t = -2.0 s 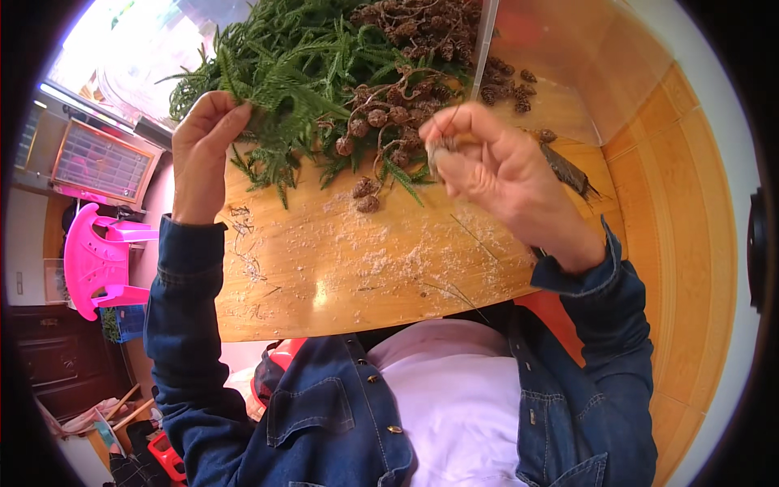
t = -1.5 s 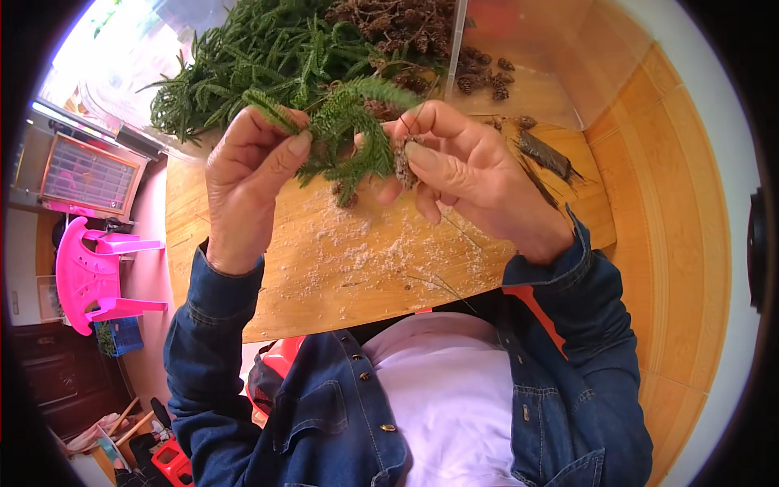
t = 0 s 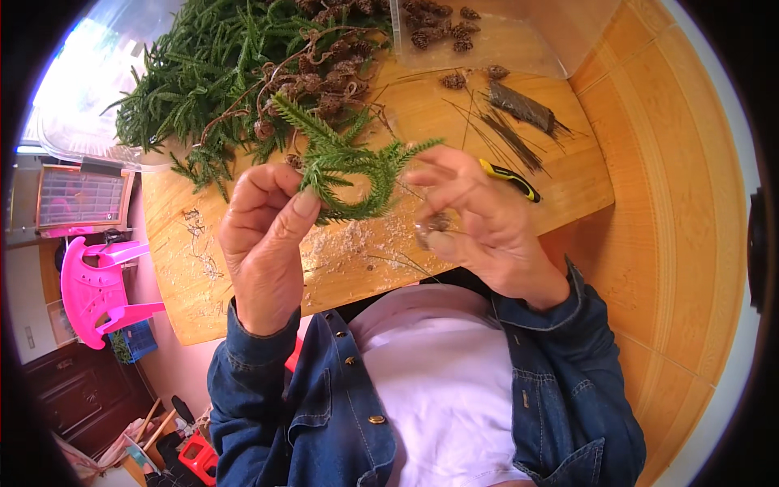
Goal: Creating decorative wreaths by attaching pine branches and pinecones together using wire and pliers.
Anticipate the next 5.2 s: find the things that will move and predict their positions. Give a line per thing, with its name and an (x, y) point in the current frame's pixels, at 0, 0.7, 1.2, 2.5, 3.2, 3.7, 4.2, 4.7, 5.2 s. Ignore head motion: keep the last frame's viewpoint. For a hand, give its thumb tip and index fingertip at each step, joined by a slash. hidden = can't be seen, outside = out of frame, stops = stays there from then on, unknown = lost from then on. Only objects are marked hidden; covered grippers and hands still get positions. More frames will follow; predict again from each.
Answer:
green pine sprig ring: (349, 173) (394, 209) (403, 219) (394, 209) (390, 213) (367, 212) stops
small pinecone with wire stem: (432, 226) (438, 211) (446, 183) (450, 206) (443, 211) (410, 249) (404, 250) (428, 221) (419, 233)
left hand: (311, 193)/(298, 177) (367, 206)/(370, 163) (379, 223)/(382, 212) (315, 233)/(339, 203) (358, 218)/(353, 198) (352, 211)/(347, 186) (332, 206)/(339, 188) (330, 208)/(338, 195) (310, 221)/(316, 200)
right hand: (432, 245)/(425, 208) (434, 239)/(431, 210) (444, 199)/(430, 169) (445, 229)/(436, 199) (438, 234)/(433, 206) (411, 258)/(406, 236) (399, 259)/(396, 237) (422, 238)/(410, 211) (422, 249)/(409, 213)

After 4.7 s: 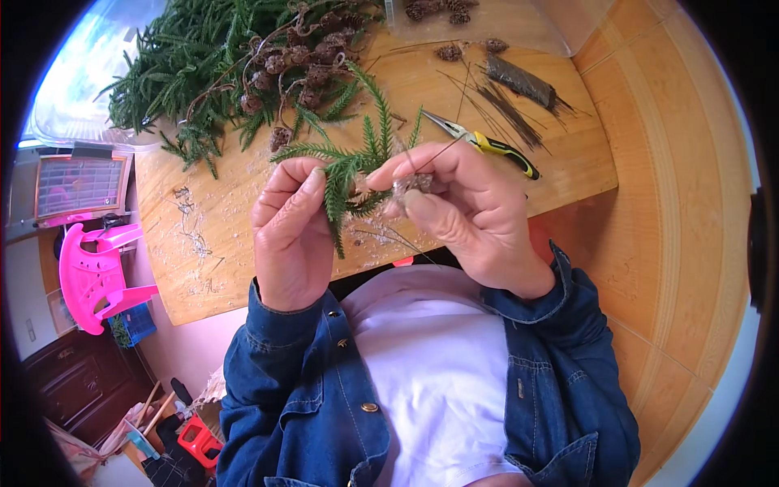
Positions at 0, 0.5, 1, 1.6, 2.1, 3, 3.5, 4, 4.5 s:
green pine sprig ring: (354, 178) (348, 175) (367, 158) (373, 146) (344, 160) (331, 188) (347, 200) (364, 205) (370, 209)
small pinecone with wire stem: (413, 187) (404, 202) (427, 176) (426, 167) (433, 201) (381, 212) (381, 200) (397, 210) (399, 216)
left hand: (311, 176)/(319, 162) (289, 189)/(295, 166) (310, 191)/(326, 153) (330, 189)/(328, 149) (314, 186)/(302, 151) (322, 187)/(306, 172) (352, 203)/(341, 192) (362, 211)/(354, 193) (370, 211)/(364, 195)
right hand: (406, 206)/(393, 177) (407, 218)/(394, 180) (433, 183)/(418, 152) (448, 161)/(421, 144) (434, 205)/(420, 183) (373, 228)/(381, 200) (374, 215)/(378, 182) (383, 221)/(381, 183) (386, 224)/(383, 187)

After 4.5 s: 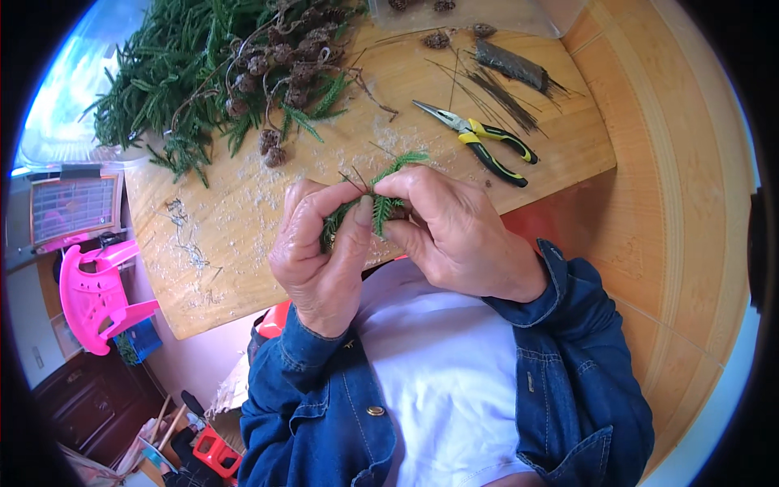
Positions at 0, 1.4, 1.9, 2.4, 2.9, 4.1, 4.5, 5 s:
green pine sprig ring: (369, 207) (340, 235) (349, 199) (340, 238) (337, 222) (373, 211) (376, 217) (384, 237)
small pinecone with wire stem: (399, 212) (364, 245) (361, 221) (361, 265) (355, 244) hidden (385, 246) (393, 261)
left hand: (368, 209)/(361, 193) (355, 239)/(351, 219) (341, 218)/(340, 198) (351, 243)/(357, 225) (345, 229)/(348, 211) (364, 235)/(380, 211) (372, 227)/(380, 205) (380, 239)/(389, 224)
right hand: (386, 221)/(381, 184) (384, 209)/(381, 197) (403, 197)/(405, 187) (398, 223)/(384, 203) (382, 185)/(389, 162) (415, 233)/(421, 219) (433, 167)/(442, 154) (433, 232)/(431, 213)

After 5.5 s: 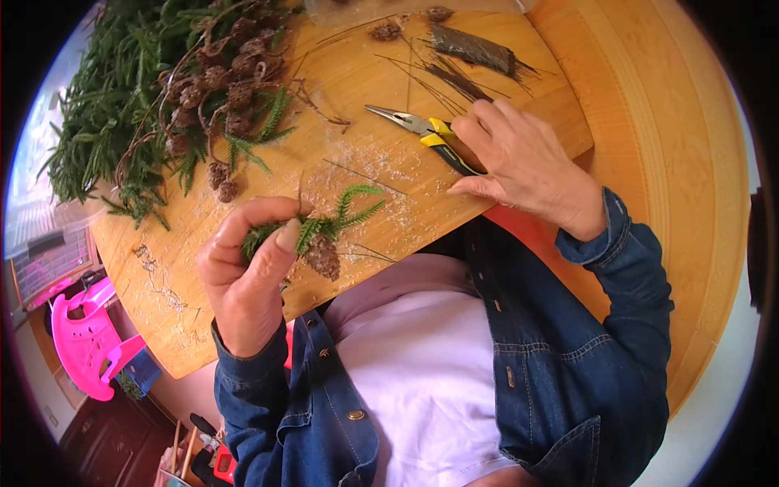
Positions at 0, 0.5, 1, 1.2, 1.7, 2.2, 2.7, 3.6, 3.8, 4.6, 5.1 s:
green pine sprig ring: (302, 231) (308, 243) (305, 242) (308, 246) (311, 242) (307, 257) (311, 260) (311, 263) (313, 265) (306, 259) (287, 238)
small pinecone with wire stem: (321, 257) (320, 271) (319, 269) (325, 274) (328, 274) (321, 285) (328, 290) (323, 299) (328, 299) (321, 283) (319, 256)
yellow and black needle-nose pliers: (438, 133) (452, 135) (440, 211) (437, 218) (431, 210) (464, 214) (435, 223) (448, 217) (443, 229) (434, 226) (433, 217)
left hand: (292, 229)/(294, 208) (308, 232)/(312, 220) (300, 229)/(303, 213) (301, 233)/(304, 214) (299, 229)/(305, 216) (290, 242)/(296, 228) (302, 249)/(303, 234) (282, 258)/(293, 237) (293, 265)/(297, 241) (301, 254)/(297, 248) (300, 246)/(288, 245)
right hand: (465, 173)/(469, 130) (489, 168)/(484, 147) (491, 258)/(458, 229) (488, 264)/(456, 237) (474, 231)/(452, 214) (493, 243)/(478, 227) (478, 244)/(454, 234) (499, 275)/(467, 242) (507, 292)/(464, 259) (478, 269)/(450, 250) (480, 281)/(441, 241)

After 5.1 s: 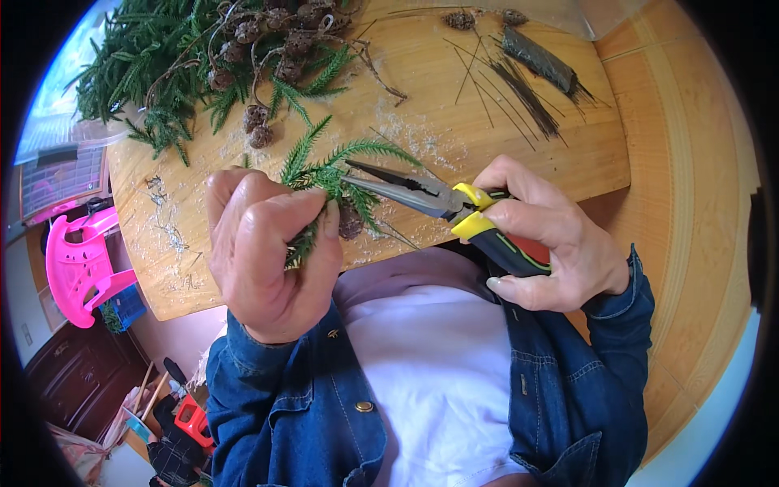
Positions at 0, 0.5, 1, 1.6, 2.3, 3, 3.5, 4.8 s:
green pine sprig ring: (319, 192) (258, 221) (153, 209) stops
small pinecone with wire stem: (348, 220) (298, 238) (159, 189) stops
yellow and black needle-nose pliers: (470, 211) (449, 210) (498, 152) (471, 118) stops
left hand: (327, 208)/(317, 201) (277, 241)/(266, 236) (166, 238)/(150, 225) (265, 234)/(300, 152) (396, 169)/(485, 141) (464, 118)/(481, 143) (485, 83)/(479, 108) (474, 39)/(475, 61)
right hand: (501, 287)/(472, 237) (483, 284)/(459, 243) (507, 198)/(507, 172) (487, 151)/(498, 110) (494, 115)/(498, 59) (542, 97)/(545, 98) (538, 100)/(553, 103) (546, 98)/(556, 88)

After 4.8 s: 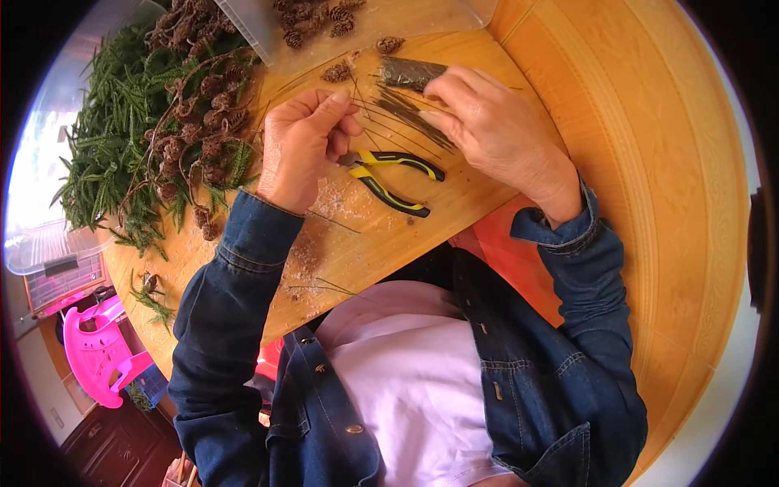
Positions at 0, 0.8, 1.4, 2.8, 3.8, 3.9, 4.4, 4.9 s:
small brown pinecone: (337, 73) (339, 71) (314, 149) (315, 214) (346, 236) (355, 245) (361, 249) (339, 236)
thin dark wire piece: hidden (411, 89) (323, 146) (287, 217) (329, 232) (343, 239) (358, 230) (338, 236)
left hand: (344, 90)/(354, 110) (333, 74)/(328, 60) (319, 169)/(310, 138) (316, 239)/(308, 197) (334, 238)/(342, 207) (350, 255)/(357, 224) (349, 256)/(363, 224) (309, 240)/(327, 210)
right hand: (432, 114)/(440, 100) (428, 97)/(433, 97) (369, 164)/(370, 158) (361, 212)/(345, 205) (380, 223)/(386, 212) (364, 221)/(373, 211) (352, 200)/(369, 197) (377, 238)/(370, 232)

